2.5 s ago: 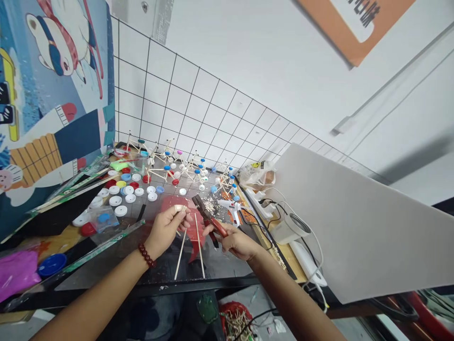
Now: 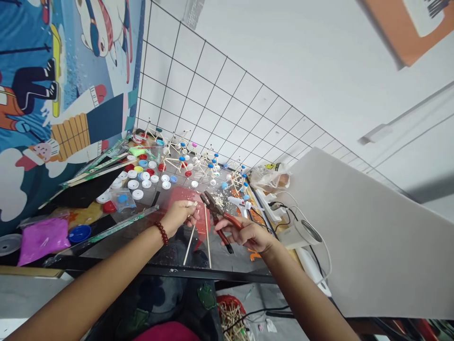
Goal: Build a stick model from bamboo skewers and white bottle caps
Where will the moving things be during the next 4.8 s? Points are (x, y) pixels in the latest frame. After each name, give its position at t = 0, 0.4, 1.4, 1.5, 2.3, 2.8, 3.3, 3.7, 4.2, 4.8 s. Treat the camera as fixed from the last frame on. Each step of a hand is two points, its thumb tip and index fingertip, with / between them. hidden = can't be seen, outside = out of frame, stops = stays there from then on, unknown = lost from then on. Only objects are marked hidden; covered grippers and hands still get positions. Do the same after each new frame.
red-handled pliers: (219, 215) (218, 217) (215, 215) (214, 215) (212, 212) (205, 206) (224, 215) (217, 212) (213, 218) (200, 194)
left hand: (204, 206)/(200, 212) (206, 211)/(204, 216) (206, 212)/(202, 221) (206, 213)/(202, 221) (203, 209)/(201, 215) (199, 200)/(198, 207) (199, 206)/(201, 204) (203, 208)/(204, 210) (204, 211)/(204, 217) (200, 204)/(200, 203)

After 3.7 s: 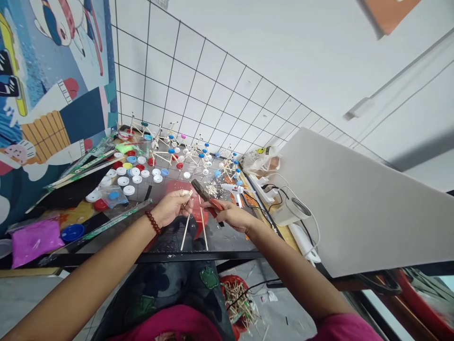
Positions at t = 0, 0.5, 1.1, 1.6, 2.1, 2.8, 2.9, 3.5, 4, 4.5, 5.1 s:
red-handled pliers: (208, 199) (204, 205) (191, 184) (190, 185) (199, 189) (192, 189) (196, 189) (193, 190) (209, 192) (208, 188) (209, 200)
right hand: (217, 222)/(202, 208) (220, 225)/(202, 214) (187, 203)/(192, 201) (184, 204)/(192, 202) (195, 205)/(199, 205) (188, 206)/(191, 204) (188, 208)/(193, 204) (190, 207)/(195, 205) (215, 211)/(212, 200) (195, 214)/(205, 202) (211, 213)/(209, 207)

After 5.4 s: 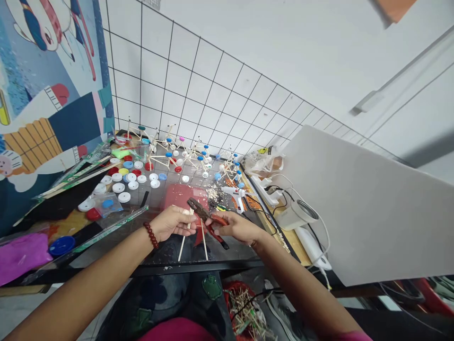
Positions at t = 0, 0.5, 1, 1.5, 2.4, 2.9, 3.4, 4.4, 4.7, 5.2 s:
red-handled pliers: (206, 217) (207, 216) (203, 219) (205, 212) (202, 184) (219, 182) (208, 188) (202, 195) stops
bunch of short bamboo skewer pieces: (190, 218) (190, 218) (188, 221) (188, 217) (189, 209) (190, 203) (177, 196) (175, 198) stops
left hand: (200, 218)/(196, 222) (201, 219)/(198, 222) (200, 221)/(198, 224) (200, 218)/(197, 220) (197, 215)/(191, 216) (199, 199)/(195, 202) (183, 194)/(183, 191) (182, 195)/(184, 196) stops
right hand: (214, 235)/(208, 225) (218, 233)/(208, 226) (219, 232)/(208, 230) (217, 227)/(212, 225) (194, 197)/(195, 199) (203, 193)/(203, 197) (203, 208)/(198, 201) (207, 216)/(194, 205) stops

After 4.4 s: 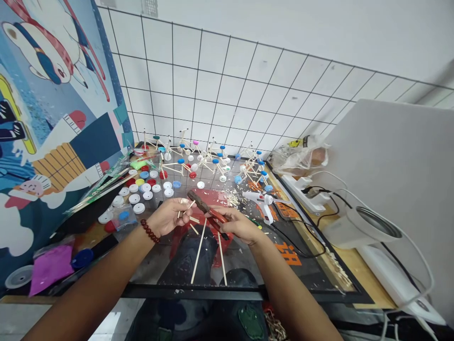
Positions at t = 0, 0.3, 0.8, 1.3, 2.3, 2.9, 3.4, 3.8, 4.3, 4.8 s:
red-handled pliers: (206, 210) (206, 210) (204, 211) (204, 209) (213, 205) (211, 201) stops
bunch of short bamboo skewer pieces: (185, 209) (185, 210) (184, 210) (184, 210) (196, 212) (202, 215) (202, 215) (199, 220) (197, 215) (201, 222)
left hand: (192, 205)/(195, 206) (191, 206)/(195, 206) (190, 206)/(193, 206) (193, 206)/(192, 208) (204, 208)/(203, 211) (202, 214)/(204, 220) (208, 212)/(205, 220) (203, 213)/(209, 209) (207, 218)/(211, 202) (211, 223)/(215, 213)
right hand: (222, 231)/(206, 217) (223, 232)/(207, 216) (223, 233)/(205, 217) (219, 231)/(205, 222) (211, 216)/(211, 208) (211, 217)/(209, 220) (208, 210)/(208, 212) (205, 213)/(204, 215) (197, 229)/(200, 202) (202, 231)/(197, 213)

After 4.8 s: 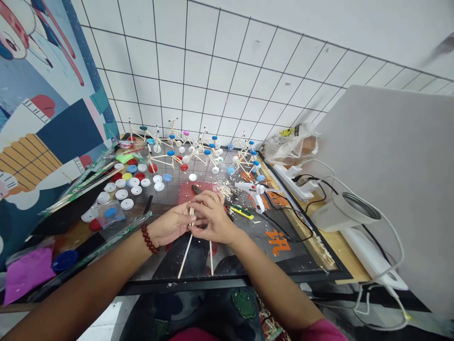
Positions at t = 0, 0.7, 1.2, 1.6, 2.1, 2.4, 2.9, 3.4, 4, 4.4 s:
bunch of short bamboo skewer pieces: (192, 216) (192, 212) (191, 209) (189, 205) (189, 206) (190, 205) (195, 213) stops
left hand: (201, 216)/(206, 206) (199, 212)/(197, 212) (198, 209)/(196, 209) (195, 203)/(195, 203) (196, 204)/(195, 203) (196, 204)/(196, 203) (202, 210)/(202, 213) (200, 210)/(199, 213) (200, 209)/(199, 211) (203, 212)/(201, 214)
right hand: (193, 225)/(187, 207) (189, 226)/(188, 202) (192, 218)/(193, 192) (195, 214)/(197, 209) (195, 214)/(194, 213) (193, 212)/(193, 214) (206, 214)/(208, 217) (194, 222)/(194, 195) (191, 229)/(194, 192) (196, 214)/(195, 195)

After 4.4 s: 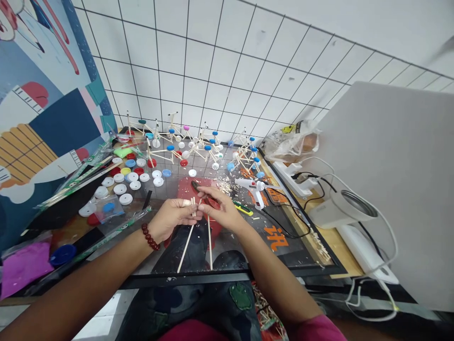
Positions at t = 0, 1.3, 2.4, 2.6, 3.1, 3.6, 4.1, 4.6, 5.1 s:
bunch of short bamboo skewer pieces: (194, 207) (191, 203) (194, 206) (193, 203) (195, 206) (187, 199) (182, 195) (183, 197) (186, 203)
left hand: (203, 207)/(201, 210) (197, 201)/(198, 200) (201, 204)/(200, 206) (201, 203)/(200, 207) (201, 210)/(199, 220) (194, 193)/(195, 200) (190, 188)/(192, 197) (190, 191)/(192, 199) (193, 201)/(194, 206)
right hand: (196, 210)/(195, 190) (194, 210)/(195, 205) (191, 217)/(194, 191) (191, 215)/(196, 188) (196, 203)/(193, 204) (214, 212)/(216, 204) (213, 205)/(214, 207) (229, 226)/(210, 220) (233, 223)/(210, 222)

